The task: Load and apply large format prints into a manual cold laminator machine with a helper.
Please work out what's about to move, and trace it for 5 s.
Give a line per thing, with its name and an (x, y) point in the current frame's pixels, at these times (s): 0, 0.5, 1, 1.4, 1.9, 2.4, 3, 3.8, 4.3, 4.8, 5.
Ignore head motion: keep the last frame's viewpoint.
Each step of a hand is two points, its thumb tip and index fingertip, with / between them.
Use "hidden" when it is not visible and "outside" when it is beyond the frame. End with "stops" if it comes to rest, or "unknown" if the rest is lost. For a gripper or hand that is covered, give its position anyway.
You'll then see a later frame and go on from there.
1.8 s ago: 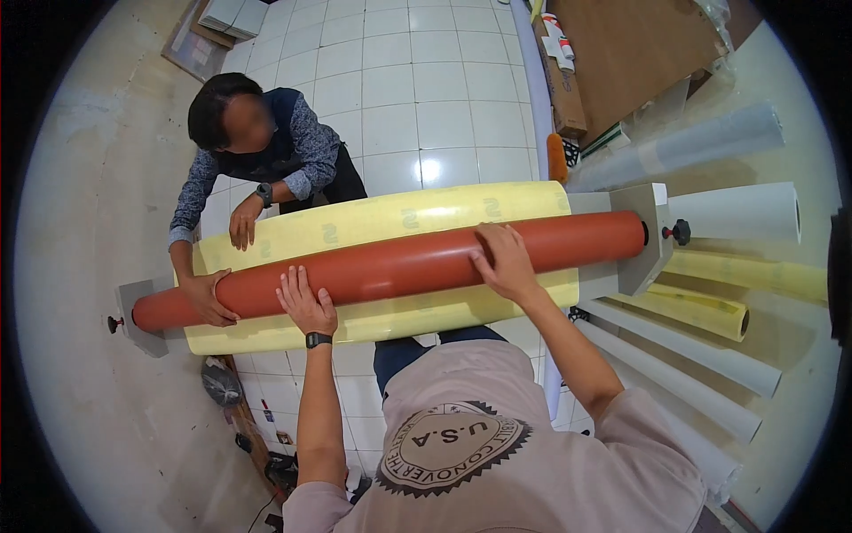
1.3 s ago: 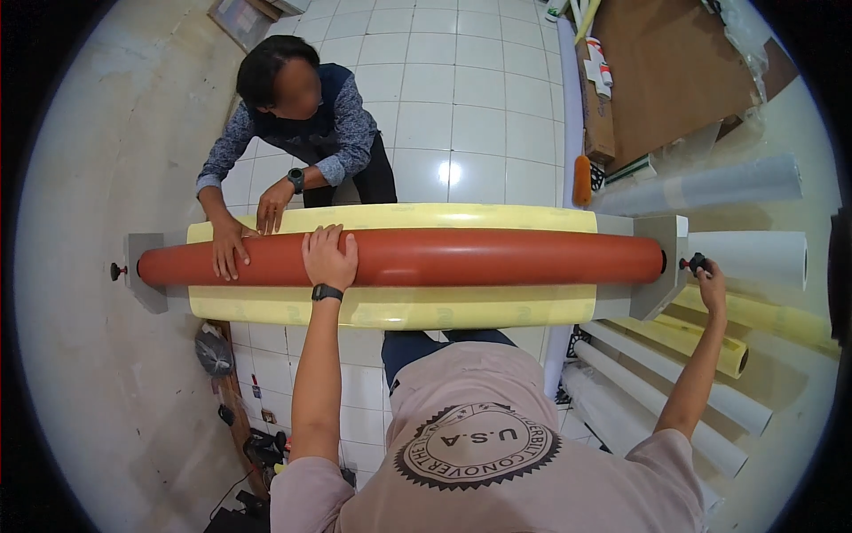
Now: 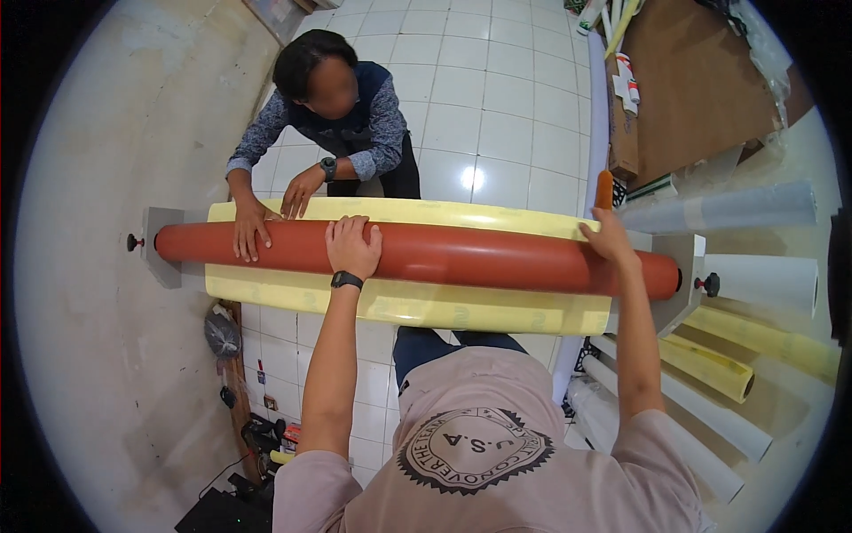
yellow-backed laminating film sheet: (415, 213) (392, 215) (388, 214) (392, 212) (392, 212) (395, 210) (384, 214) (384, 214) (388, 211) (390, 210) (399, 210)
red laminator roller: (415, 253) (394, 253) (394, 252) (394, 250) (395, 252) (396, 249) (389, 255) (390, 253) (391, 252) (390, 253) (399, 256)
left hand: (374, 229)/(364, 222) (376, 231)/(366, 221) (377, 232)/(367, 220) (377, 230)/(367, 218) (376, 232)/(366, 221) (376, 227)/(367, 217) (374, 235)/(364, 224) (376, 232)/(366, 221) (381, 234)/(370, 222) (430, 231)/(415, 228) (423, 234)/(409, 227)
right hand: (582, 225)/(594, 207) (519, 216)/(525, 206) (524, 214)/(528, 204) (549, 208)/(554, 193) (617, 235)/(625, 224) (528, 211)/(534, 201) (678, 233)/(692, 230) (698, 254)/(713, 267) (548, 229)/(553, 213) (553, 225)/(551, 211) (551, 220)/(551, 209)

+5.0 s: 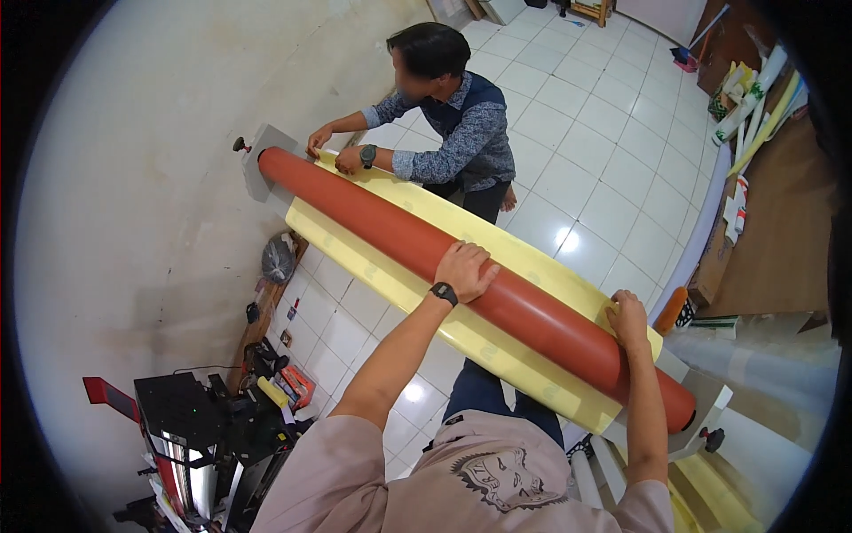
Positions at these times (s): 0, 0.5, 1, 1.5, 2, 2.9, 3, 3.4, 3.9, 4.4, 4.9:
yellow-backed laminating film sheet: (485, 237) (479, 228) (467, 222) (507, 274) (512, 329) (528, 315) (529, 310) (538, 309) (535, 311) (503, 334) (476, 271)
red laminator roller: (466, 276) (464, 278) (512, 362) stops
left hand: (495, 267)/(486, 256) (490, 278)/(483, 256) (511, 270)/(506, 233) (502, 286)/(499, 264) (523, 299)/(525, 291) (546, 262)/(541, 258) (549, 260)/(540, 257) (549, 259)/(538, 256) (547, 259)/(538, 256) (523, 286)/(527, 284) (531, 301)/(541, 290)
right hand: (611, 309)/(616, 300) (609, 307)/(613, 302) (610, 334)/(615, 332) (612, 345)/(616, 344) (610, 373)/(608, 361) (623, 332)/(631, 328) (623, 329)/(632, 321) (623, 327)/(630, 311) (624, 330)/(626, 317) (625, 357)/(621, 340) (634, 364)/(635, 346)

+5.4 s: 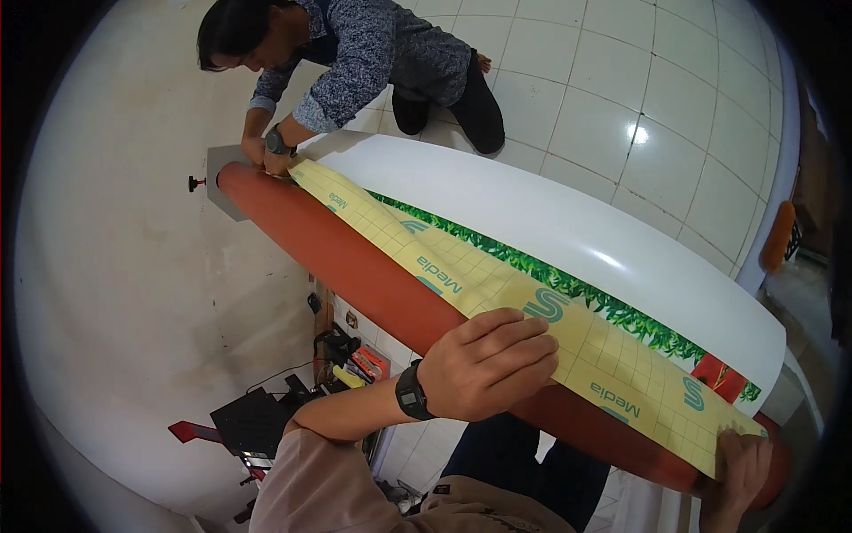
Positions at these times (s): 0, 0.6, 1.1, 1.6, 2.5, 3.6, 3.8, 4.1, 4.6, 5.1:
yellow-backed laminating film sheet: (466, 277) (537, 366) (593, 413) (622, 419) (647, 397) (664, 409) (659, 412) (653, 413) (648, 407) (639, 407)
left hand: (539, 368)/(549, 356) (488, 397)/(491, 406) (464, 426)/(474, 416) (541, 458)/(570, 448) (680, 449)/(701, 426) (628, 486)/(664, 444) (634, 484)/(673, 442) (642, 477)/(696, 434) (645, 479)/(692, 431) (642, 479)/(694, 447)
right hand: (719, 457)/(725, 432) (691, 485)/(701, 470) (671, 502)/(684, 492) (685, 518)/(711, 487) (709, 491)/(732, 455) (699, 493)/(740, 459) (696, 483)/(730, 452) (688, 475)/(717, 450) (684, 475)/(713, 450) (678, 473)/(704, 455)

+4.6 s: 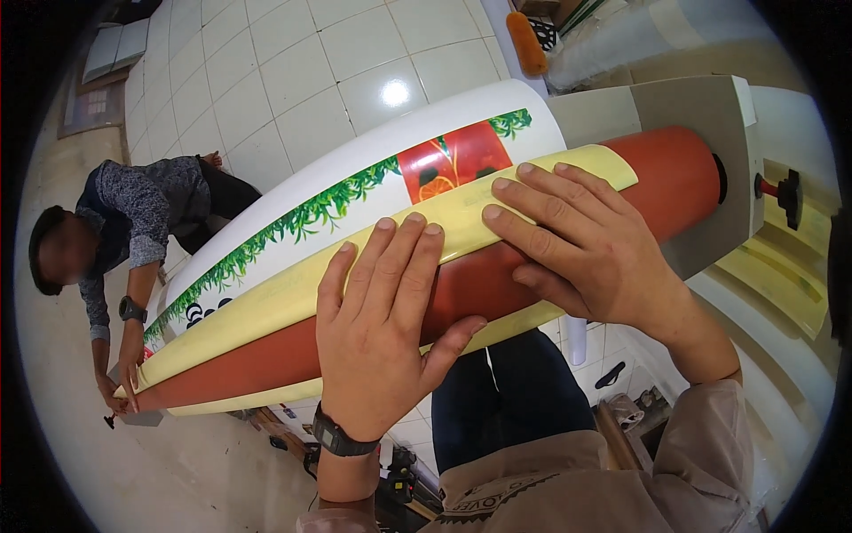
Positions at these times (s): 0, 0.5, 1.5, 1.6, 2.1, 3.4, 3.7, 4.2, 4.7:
yellow-backed laminating film sheet: (326, 266) (322, 275) (336, 269) (340, 266) (358, 260) (371, 266) (368, 311) (352, 288) (403, 222)
left hand: (473, 318)/(431, 232) (470, 321)/(463, 240) (465, 325)/(455, 239) (477, 324)/(466, 231) (499, 321)/(486, 219) (496, 329)/(514, 297) (506, 335)/(525, 302) (488, 341)/(488, 284) (479, 269)/(449, 219)
right hand: (519, 271)/(496, 215) (520, 276)/(493, 230) (535, 273)/(530, 216) (536, 271)/(538, 206) (561, 246)/(574, 193) (621, 269)/(647, 164) (611, 284)/(619, 209) (614, 263)/(619, 233) (612, 215)/(616, 194)

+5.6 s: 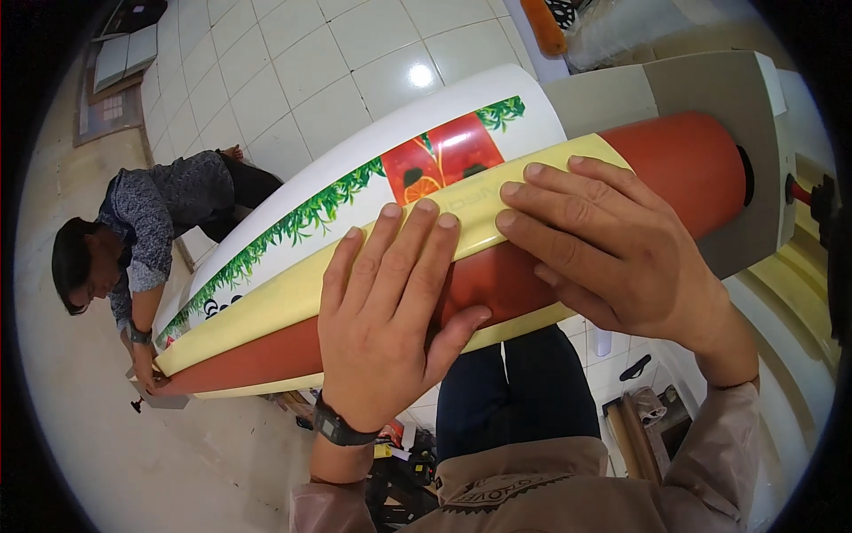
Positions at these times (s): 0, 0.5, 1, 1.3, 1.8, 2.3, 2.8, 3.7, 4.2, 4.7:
yellow-backed laminating film sheet: (339, 266) (316, 280) (312, 283) (317, 275) (339, 270) (351, 267) (302, 291) (253, 310) (246, 301) (222, 305)
left hand: (473, 307)/(442, 219) (484, 305)/(443, 204) (492, 336)/(451, 216) (485, 341)/(465, 238) (487, 324)/(488, 255) (484, 324)/(491, 257) (439, 355)/(382, 297) (481, 305)/(422, 228) (492, 292)/(449, 226) (536, 266)/(506, 204)
right hand: (557, 268)/(512, 221) (548, 271)/(517, 211) (549, 272)/(511, 221) (554, 271)/(509, 236) (556, 286)/(542, 233) (630, 237)/(655, 194) (586, 252)/(581, 225) (488, 271)/(467, 251) (319, 297)/(298, 242) (280, 320)/(263, 318)

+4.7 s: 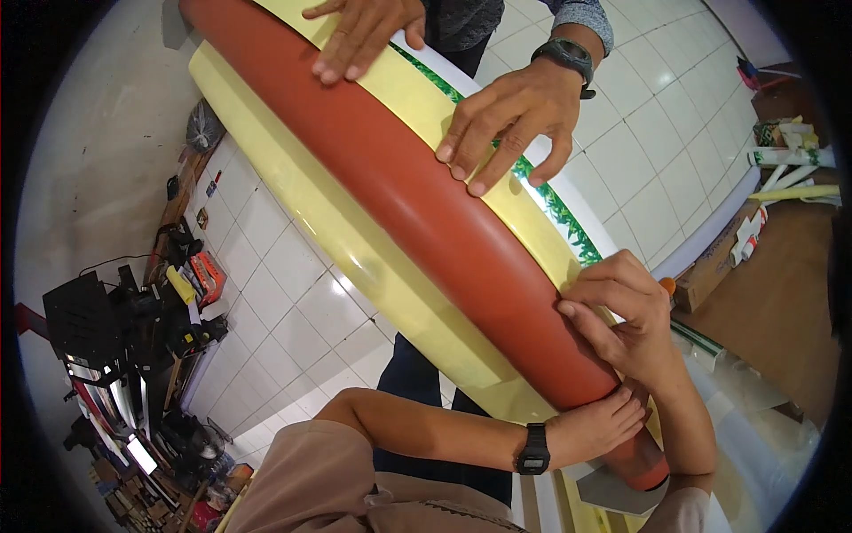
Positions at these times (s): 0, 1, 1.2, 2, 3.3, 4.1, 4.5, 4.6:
yellow-backed laminating film sheet: (433, 120) (493, 201) (540, 247) (640, 367) (440, 163) (578, 223) (604, 301) (618, 316)
left hand: (612, 435)/(637, 409) (552, 377)/(562, 333) (551, 367)/(573, 310) (597, 465)/(644, 436) (453, 217)/(465, 122) (597, 239)/(564, 205) (647, 399)/(626, 381) (637, 420)/(627, 404)
right hand: (564, 311)/(569, 295) (589, 365)/(591, 341) (606, 403)/(615, 385) (647, 468)/(656, 460) (642, 458)/(648, 445) (658, 409)/(657, 409) (639, 427)/(652, 416) (634, 437)/(643, 431)

